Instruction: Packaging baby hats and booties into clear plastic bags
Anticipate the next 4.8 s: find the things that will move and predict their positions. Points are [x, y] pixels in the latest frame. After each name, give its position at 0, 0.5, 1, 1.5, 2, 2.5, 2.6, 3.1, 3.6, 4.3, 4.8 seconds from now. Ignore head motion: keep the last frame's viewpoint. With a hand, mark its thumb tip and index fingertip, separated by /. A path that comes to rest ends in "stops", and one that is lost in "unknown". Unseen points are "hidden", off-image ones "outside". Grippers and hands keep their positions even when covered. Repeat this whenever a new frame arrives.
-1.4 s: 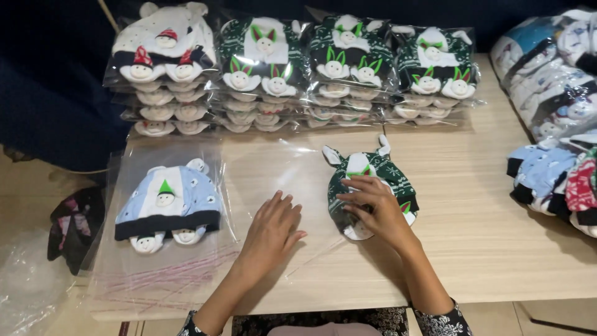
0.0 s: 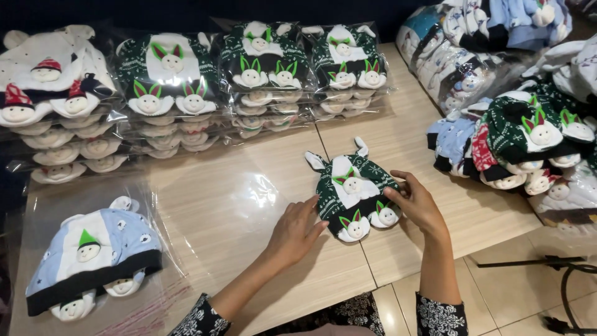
green bunny hat and booties set: [356, 194] [364, 194] [349, 185] [345, 192] [346, 193] [353, 190] [356, 188] [314, 281] [321, 308] [330, 283] [325, 266]
clear plastic bag: [233, 215] [233, 215] [233, 215] [233, 229] [236, 235] [246, 229] [249, 227] [253, 222] [251, 224] [250, 224] [247, 228]
left hand: [325, 222]/[316, 198] [352, 217]/[325, 168] [344, 190]/[340, 173] [257, 281]/[240, 272] [266, 283]/[249, 277] [258, 271]/[252, 270] [260, 270]/[255, 269] [272, 267]/[268, 269] [270, 263]/[266, 267] [272, 265]/[266, 268] [276, 263]/[272, 267]
right hand: [381, 190]/[390, 174] [372, 206]/[389, 174] [348, 220]/[360, 183] [354, 215]/[361, 188] [354, 216]/[361, 189] [366, 207]/[370, 185] [371, 207]/[373, 185] [359, 301]/[336, 278] [361, 323]/[339, 302] [356, 295]/[343, 272] [354, 295]/[341, 261]

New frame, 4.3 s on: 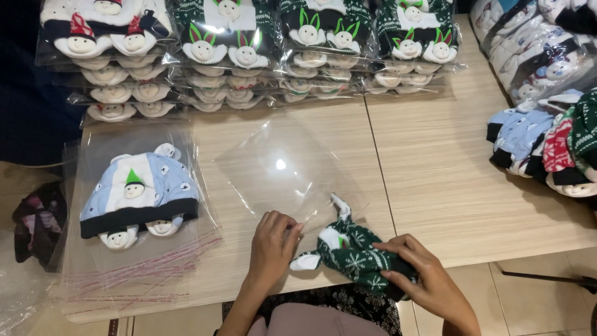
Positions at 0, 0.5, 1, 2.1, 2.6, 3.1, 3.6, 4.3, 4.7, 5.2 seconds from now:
green bunny hat and booties set: [359, 254] [357, 237] [340, 234] [333, 209] [340, 215] [330, 213] [317, 204] [318, 198] [314, 198] [313, 197]
clear plastic bag: [287, 182] [285, 185] [304, 191] [308, 183] [306, 187] [304, 187] [297, 181] [309, 185] stops
left hand: [301, 225]/[295, 227] [307, 225]/[301, 228] [335, 234]/[332, 235] [347, 247]/[340, 248] [335, 244]/[327, 245] [329, 249]/[330, 217] [324, 244]/[333, 213] [362, 288]/[363, 262] [379, 288]/[364, 250] [362, 279]/[363, 249]
right hand: [383, 270]/[373, 246] [381, 269]/[374, 234] [363, 265]/[352, 233] [353, 239]/[353, 211] [352, 251]/[357, 225] [332, 257]/[328, 221] [320, 246]/[311, 213] [322, 223]/[313, 199] [347, 232]/[316, 200] [314, 235]/[308, 195]

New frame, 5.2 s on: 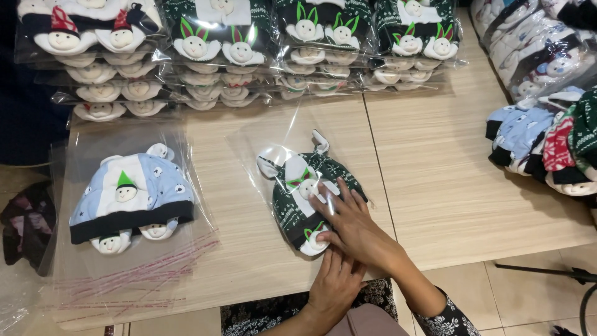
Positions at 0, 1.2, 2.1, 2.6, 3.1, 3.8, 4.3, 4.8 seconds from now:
green bunny hat and booties set: [313, 198] [293, 160] [317, 184] [315, 181] [318, 184] [325, 181] [336, 182] [334, 180]
clear plastic bag: [310, 187] [304, 175] [324, 193] [321, 193] [324, 194] [331, 197] stops
left hand: [362, 279]/[364, 249] [359, 268]/[361, 256] [365, 283]/[368, 265] [362, 282]/[367, 265] [363, 281]/[366, 267] [349, 301]/[346, 261] [316, 255]/[319, 239] [319, 246]/[322, 207]
right hand: [315, 237]/[309, 196] [281, 194]/[285, 150] [301, 221]/[310, 175] [300, 217]/[308, 174] [305, 219]/[311, 180] [333, 247]/[344, 201] [350, 298]/[345, 268] [353, 232]/[351, 199]

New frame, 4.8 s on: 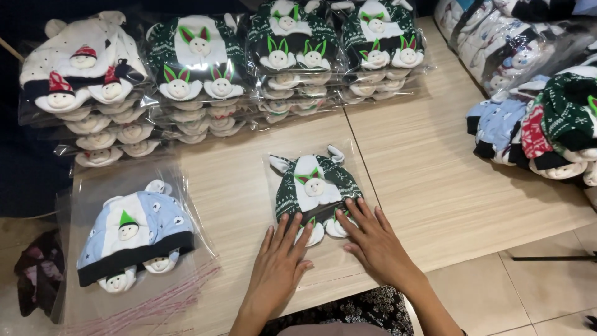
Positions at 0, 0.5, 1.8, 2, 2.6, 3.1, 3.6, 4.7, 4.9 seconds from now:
green bunny hat and booties set: [317, 194] [317, 197] [316, 192] [317, 193] [314, 188] [317, 198] [313, 201] [318, 208] [316, 212]
clear plastic bag: [320, 213] [322, 214] [318, 198] [318, 198] [314, 190] [317, 199] [314, 202] [318, 208] [317, 212]
left hand: [312, 261]/[309, 222] [281, 246]/[272, 242] [282, 247]/[269, 214] [284, 251]/[273, 216] [265, 215]/[268, 203] [278, 255]/[285, 246] [298, 249]/[282, 210] [294, 241]/[273, 206] [297, 246]/[275, 207]
right hand: [342, 243]/[337, 211] [377, 221]/[382, 222] [375, 228]/[373, 214] [375, 233]/[373, 211] [377, 204]/[371, 209] [368, 242]/[364, 234] [345, 231]/[345, 204] [350, 222]/[359, 198] [350, 223]/[355, 197]

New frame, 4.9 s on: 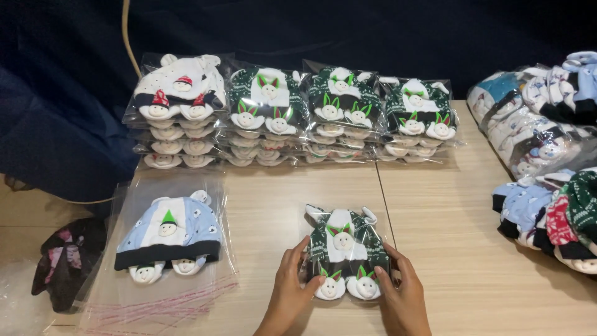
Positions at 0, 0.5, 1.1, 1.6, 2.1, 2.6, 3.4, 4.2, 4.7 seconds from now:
green bunny hat and booties set: [344, 252] [317, 171] [274, 89] stops
clear plastic bag: [344, 252] [317, 171] [274, 89] stops
left hand: [321, 280]/[307, 238] [287, 202]/[277, 159] [248, 105]/[237, 74] [251, 100]/[237, 75] [276, 129]/[271, 105] [352, 284]/[364, 281] outside [583, 228]/[596, 223] [570, 182]/outside
right hand: [376, 269]/[383, 246] [352, 194]/[363, 164] [303, 103]/[307, 79] [305, 101]/[310, 82] [304, 134]/[302, 117] [394, 213]/[391, 202] outside outside outside

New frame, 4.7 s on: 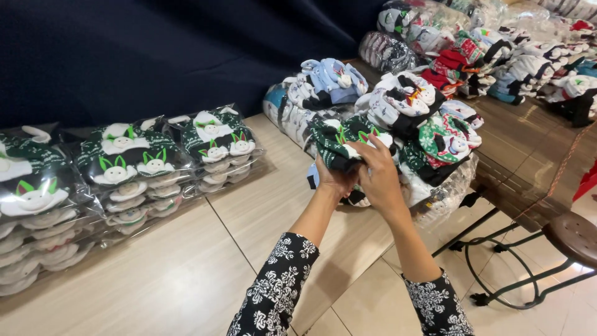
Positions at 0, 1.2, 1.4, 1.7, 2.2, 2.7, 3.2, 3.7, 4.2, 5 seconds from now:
green patterned hat with white ears: [343, 142] [201, 265] [188, 276] [195, 275] [188, 275] [188, 275] [188, 275] [188, 268] [205, 263] [192, 266]
green bunny bootie: [371, 135] [228, 251] [221, 257] [221, 257] [221, 257] [221, 257] [221, 257] [220, 254] [250, 229] [223, 252]
green bunny bootie: [340, 143] [194, 273] [185, 286] [185, 288] [185, 288] [185, 288] [185, 288] [183, 286] [197, 277] [184, 271]
red and green patterned mitten: hidden [249, 230] [249, 230] [245, 230] [306, 208] [383, 167] [371, 157] stops
left hand: [322, 145]/[338, 144] [166, 259]/[193, 248] [123, 278]/[160, 271] [159, 276]/[127, 262] [143, 288]/[115, 273] [144, 285]/[128, 269] [164, 279]/[155, 259] [222, 304]/[214, 279] [223, 271]/[220, 268] [210, 246]/[207, 248]
right hand: [365, 165]/[346, 141] [222, 306]/[212, 277] [224, 301]/[213, 285] [249, 226]/[243, 212] [322, 209]/[304, 200] [390, 176]/[386, 164] [314, 198]/[303, 187] [227, 270]/[218, 260] [258, 231]/[256, 224] [224, 286]/[220, 280]

